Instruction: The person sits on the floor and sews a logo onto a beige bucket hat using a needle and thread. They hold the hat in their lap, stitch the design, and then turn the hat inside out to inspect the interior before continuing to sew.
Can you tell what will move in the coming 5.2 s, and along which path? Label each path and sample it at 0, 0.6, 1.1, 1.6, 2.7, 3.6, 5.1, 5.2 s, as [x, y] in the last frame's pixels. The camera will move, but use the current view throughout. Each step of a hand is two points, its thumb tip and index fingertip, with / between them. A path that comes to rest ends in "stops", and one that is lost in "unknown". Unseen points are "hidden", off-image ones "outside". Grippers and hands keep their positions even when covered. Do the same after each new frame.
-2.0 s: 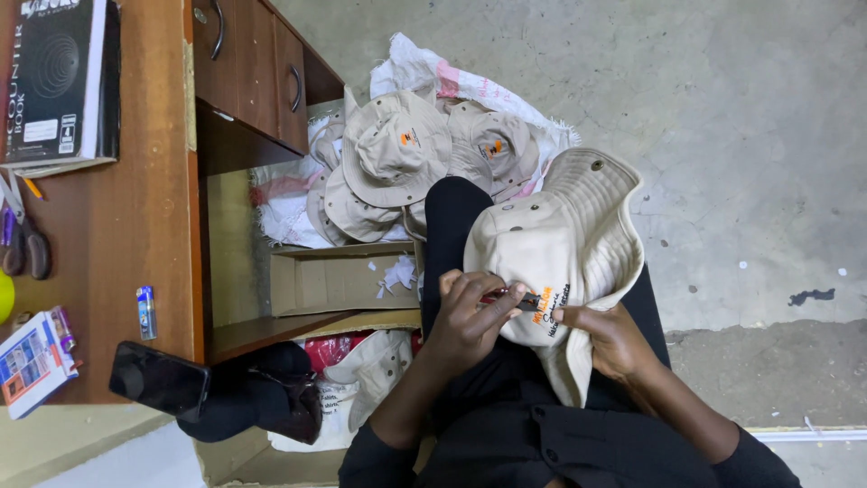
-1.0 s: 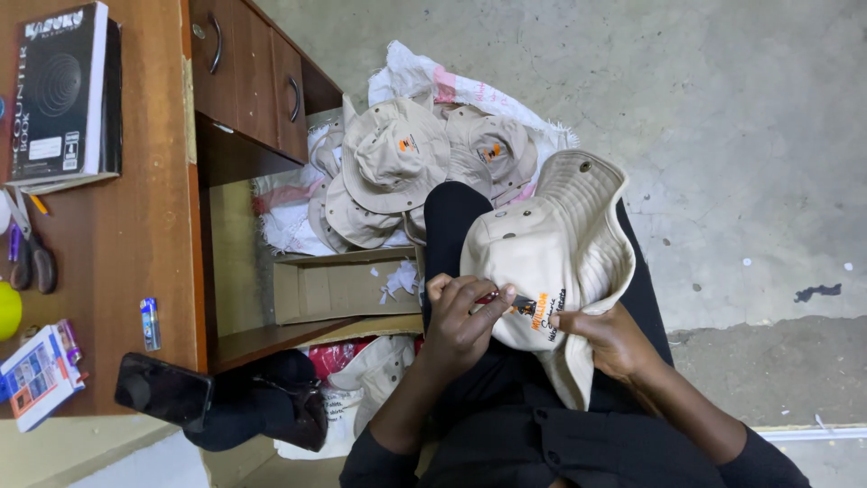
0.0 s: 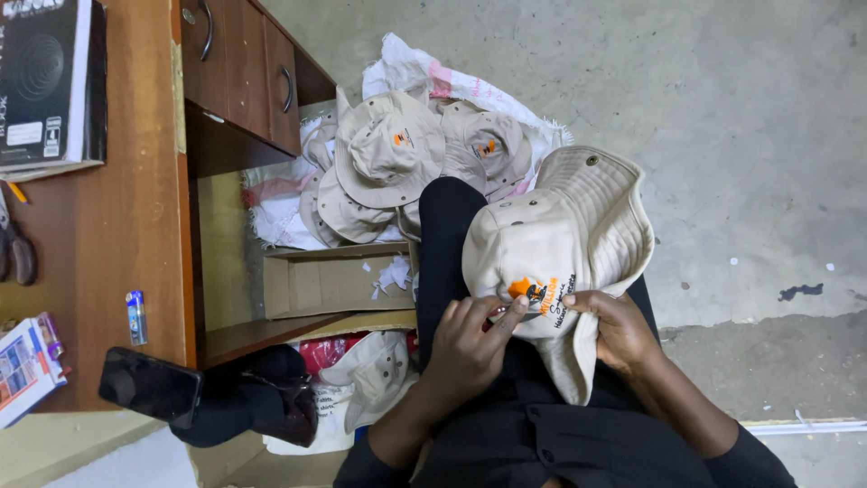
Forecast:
left hand: [500, 326]/[524, 300] [522, 323]/[533, 299] [508, 316]/[527, 308] [499, 314]/[528, 303] [519, 322]/[530, 299] [518, 323]/[528, 299] [552, 409]/[585, 399] [539, 347]/[564, 341]
right hand: [566, 302]/[550, 295] [561, 311]/[558, 286] [558, 309]/[554, 287] [558, 310]/[553, 288] [559, 320]/[552, 297] [561, 315]/[556, 291] [559, 299]/[544, 267] [570, 294]/[565, 308]

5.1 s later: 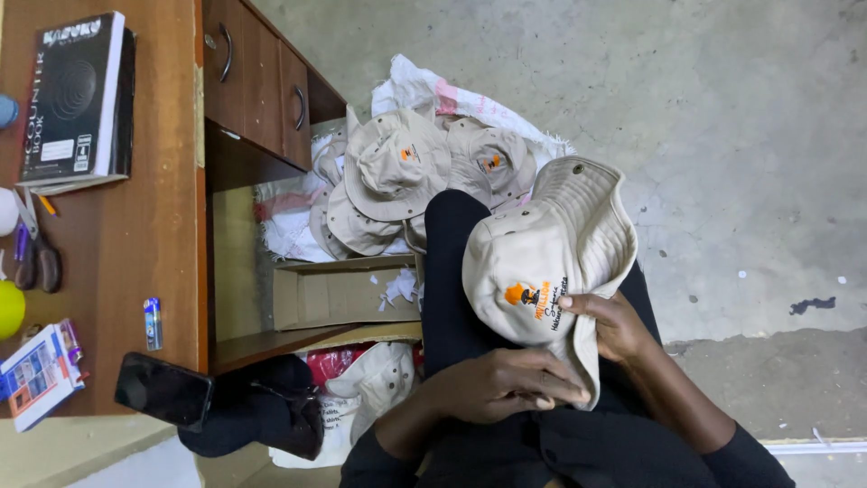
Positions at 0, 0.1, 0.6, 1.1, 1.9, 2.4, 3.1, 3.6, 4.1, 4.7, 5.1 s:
beige bucket hat with orange logo: [551, 264] [548, 265] [553, 268] [550, 266] [553, 267] [551, 269] [562, 265] [561, 267] [533, 272] [533, 276] [527, 278]
left hand: [551, 408]/[583, 398] [539, 349]/[564, 342] [444, 264]/[445, 236] [505, 320]/[498, 295] [505, 322]/[510, 292] [491, 320]/[497, 299] [495, 323]/[494, 300] [498, 318]/[494, 297] [505, 317]/[510, 296] [506, 316]/[513, 303] [499, 312]/[505, 309]
right hand: [561, 305]/[546, 274] [571, 300]/[566, 313] [565, 294]/[550, 287] [567, 295]/[536, 292] [566, 298]/[552, 297] [580, 282]/[543, 289] [605, 289]/[552, 286] [601, 291]/[550, 289] [541, 310]/[531, 261] [540, 304]/[533, 284] [530, 307]/[527, 288]

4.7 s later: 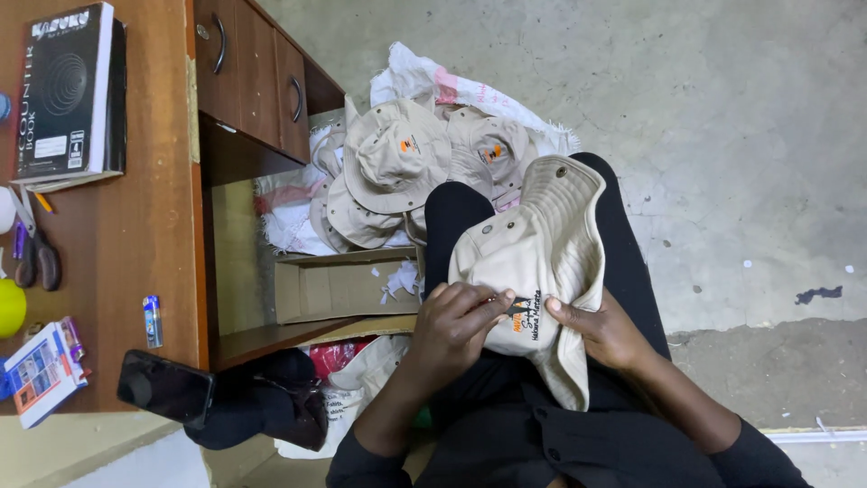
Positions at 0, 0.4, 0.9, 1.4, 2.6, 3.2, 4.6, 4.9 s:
beige bucket hat with orange logo: [534, 274] [527, 276] [528, 278] [521, 280] [518, 282] [518, 280] [529, 272] [532, 274]
small thread snips: [507, 304] [500, 306] [497, 311] [493, 310] [498, 315] [493, 314] [514, 329] [513, 327]
left hand: [506, 315]/[513, 302] [498, 311]/[505, 308] [507, 323]/[511, 305] [493, 323]/[500, 307] [496, 324]/[504, 312] [493, 322]/[496, 308] [513, 336]/[517, 313] [512, 333]/[516, 311]
right hand: [541, 302]/[533, 282] [531, 306]/[527, 286] [532, 311]/[525, 306] [529, 310]/[518, 319] [524, 311]/[515, 316] [527, 313]/[517, 316] [543, 293]/[531, 281] [542, 295]/[533, 266]

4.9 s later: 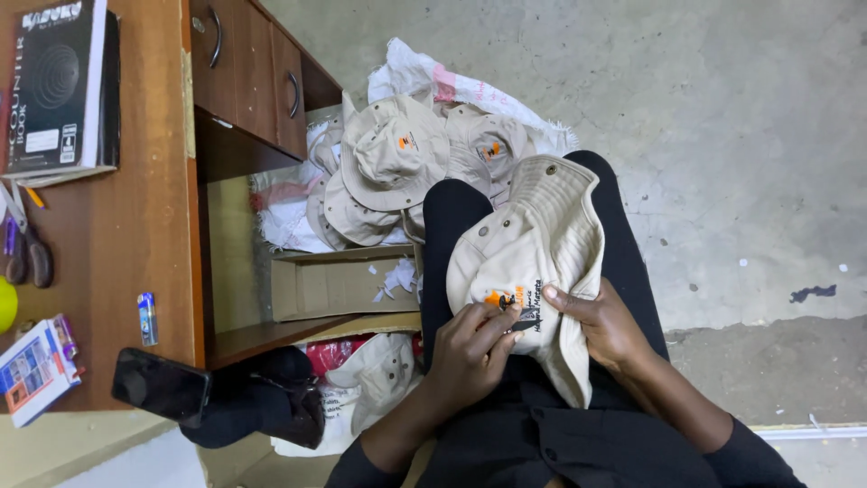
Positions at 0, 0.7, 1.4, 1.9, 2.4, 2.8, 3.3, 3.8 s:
left hand: [512, 330]/[517, 308] [519, 330]/[526, 319] [512, 320]/[521, 311] [507, 309]/[517, 301] [437, 274]/[435, 227] [468, 319]/[480, 304] [545, 356]/[559, 334] [461, 259]/[452, 232]
right hand: [543, 292]/[534, 263] [532, 285]/[530, 290] [534, 296]/[533, 301] [536, 288]/[531, 283] [550, 273]/[541, 269] [557, 269]/[547, 263] [545, 274]/[531, 279] [541, 278]/[536, 266]

